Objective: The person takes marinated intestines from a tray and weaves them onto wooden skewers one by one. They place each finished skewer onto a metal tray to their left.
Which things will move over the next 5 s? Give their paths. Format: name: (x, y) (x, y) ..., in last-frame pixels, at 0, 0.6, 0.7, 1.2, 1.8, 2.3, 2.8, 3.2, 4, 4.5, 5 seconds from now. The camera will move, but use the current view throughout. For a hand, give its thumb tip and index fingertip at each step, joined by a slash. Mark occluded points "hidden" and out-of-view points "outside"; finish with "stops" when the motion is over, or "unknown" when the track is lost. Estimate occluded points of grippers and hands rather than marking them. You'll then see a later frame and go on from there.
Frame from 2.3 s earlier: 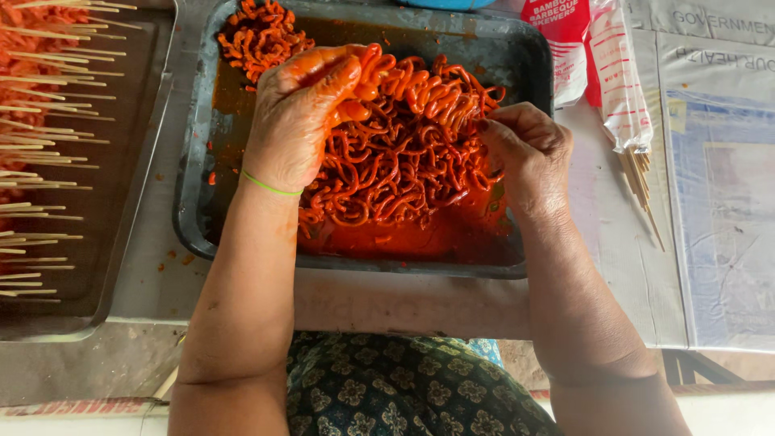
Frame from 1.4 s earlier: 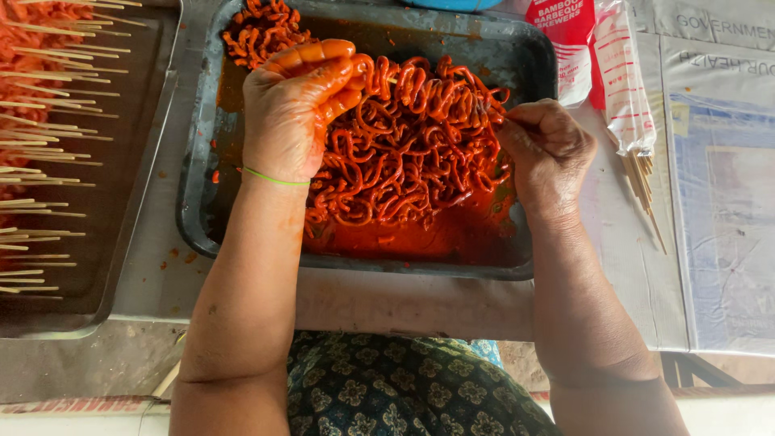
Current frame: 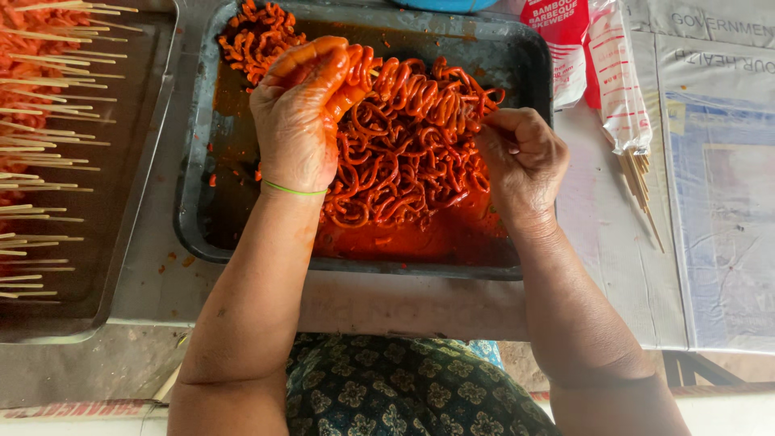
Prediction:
bamboo skewer with woven intestines: (418, 93) (410, 98) (410, 96) (420, 94) (530, 51) (550, 45) (566, 50) (544, 59) (454, 71) (429, 100) (417, 101)
strand of red marinated intestine: hidden hidden hidden hidden (369, 94) (378, 40) (373, 70) (352, 127) (370, 92) (343, 90) (344, 94)
left hand: (337, 61)/(335, 48) (352, 64)/(357, 59) (353, 63)/(358, 58) (369, 78)/(362, 54) (363, 89)/(364, 81) outside (351, 35)/(362, 25) (358, 138)/(359, 130) (370, 56)/(378, 57) (332, 62)/(335, 50) (335, 65)/(337, 53)
right hand: (483, 134)/(489, 129) (466, 143)/(469, 138) (466, 142)/(470, 138) (476, 130)/(477, 131) (548, 99)/(546, 113) (564, 98)/(562, 110) (573, 95)/(571, 108) (556, 100)/(557, 113) (511, 122)/(508, 125) (491, 137)/(491, 139) (486, 139)/(485, 140)

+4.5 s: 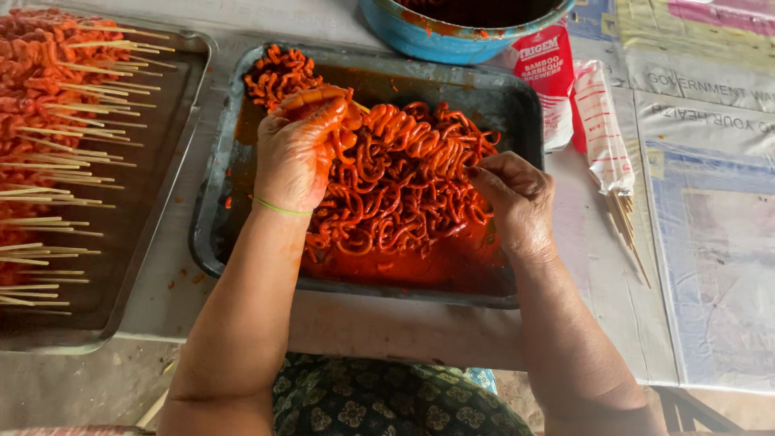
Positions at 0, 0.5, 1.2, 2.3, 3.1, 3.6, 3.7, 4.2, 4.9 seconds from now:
strand of red marinated intestine: (344, 127) (344, 130) (357, 136) (356, 138) (363, 143) (369, 140) (370, 140) (371, 134) (359, 133)
left hand: (335, 104)/(338, 94) (337, 106)/(340, 97) (353, 114)/(357, 107) (345, 117)/(348, 107) (364, 123)/(367, 113) (372, 125)/(374, 121) (377, 130)/(380, 123) (370, 126)/(377, 122) (345, 115)/(355, 105)
right hand: (474, 171)/(475, 173) (471, 174)/(470, 174) (465, 176)/(463, 178) (485, 169)/(487, 164) (475, 174)/(480, 170) (467, 175)/(474, 174) (468, 175)/(474, 173) (469, 169)/(471, 170) (490, 165)/(494, 160)

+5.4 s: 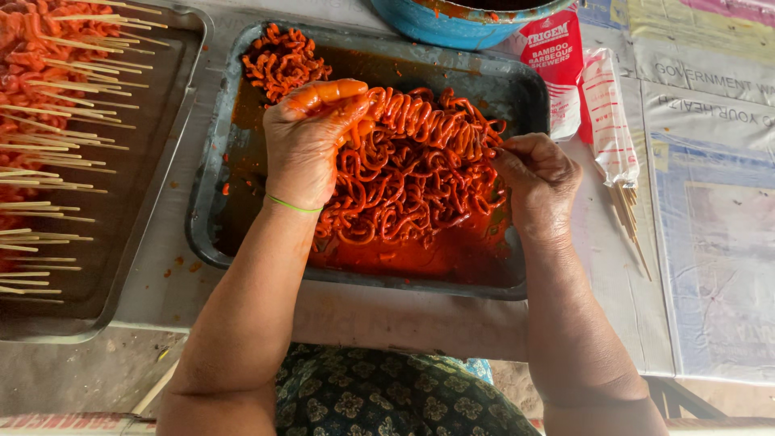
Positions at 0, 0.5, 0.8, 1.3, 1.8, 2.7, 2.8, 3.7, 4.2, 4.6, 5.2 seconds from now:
strand of red marinated intestine: (367, 116) (373, 119) (376, 119) (388, 113) (376, 113) (381, 115) (381, 114) (381, 114) (388, 109) (391, 103) (378, 113)
left hand: (358, 100)/(358, 86) (361, 103)/(362, 91) (373, 107)/(375, 94) (375, 113)/(378, 102) (360, 103)/(366, 92) (367, 102)/(368, 94) (369, 102)/(367, 92) (365, 96)/(367, 93) (371, 107)/(381, 98) (378, 118)/(384, 105) (361, 113)/(373, 112)
right hand: (498, 156)/(503, 151) (491, 159)/(495, 154) (477, 162)/(477, 159) (498, 152)/(498, 152) (498, 155)/(504, 148) (492, 158)/(496, 152) (492, 159)/(495, 154) (470, 165)/(475, 164) (488, 160)/(487, 160) (494, 157)/(494, 158) (474, 163)/(476, 165)

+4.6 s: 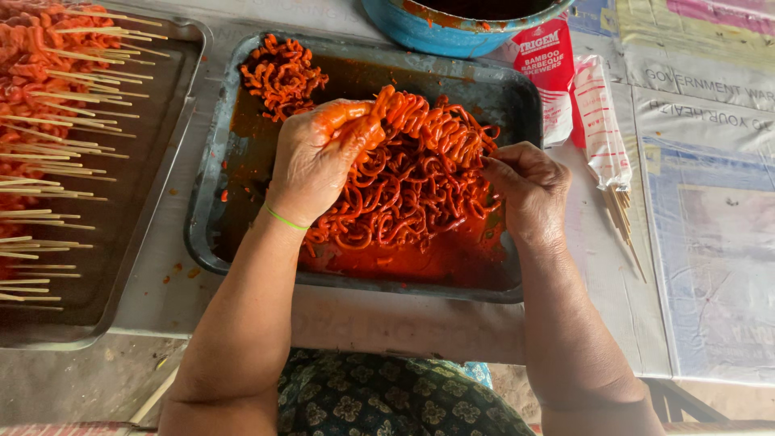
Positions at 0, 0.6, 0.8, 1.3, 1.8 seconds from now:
bamboo skewer with woven intestines: (432, 126) (414, 136) (416, 129) (408, 126) (408, 126)
strand of red marinated intestine: (386, 111) (374, 121) (382, 110) (369, 103) (374, 107)
left hand: (374, 125)/(380, 113) (357, 121)/(370, 120) (387, 157)/(394, 148) (341, 85)/(363, 76) (367, 99)/(379, 84)
right hand: (488, 163)/(489, 164) (470, 169)/(471, 171) stops

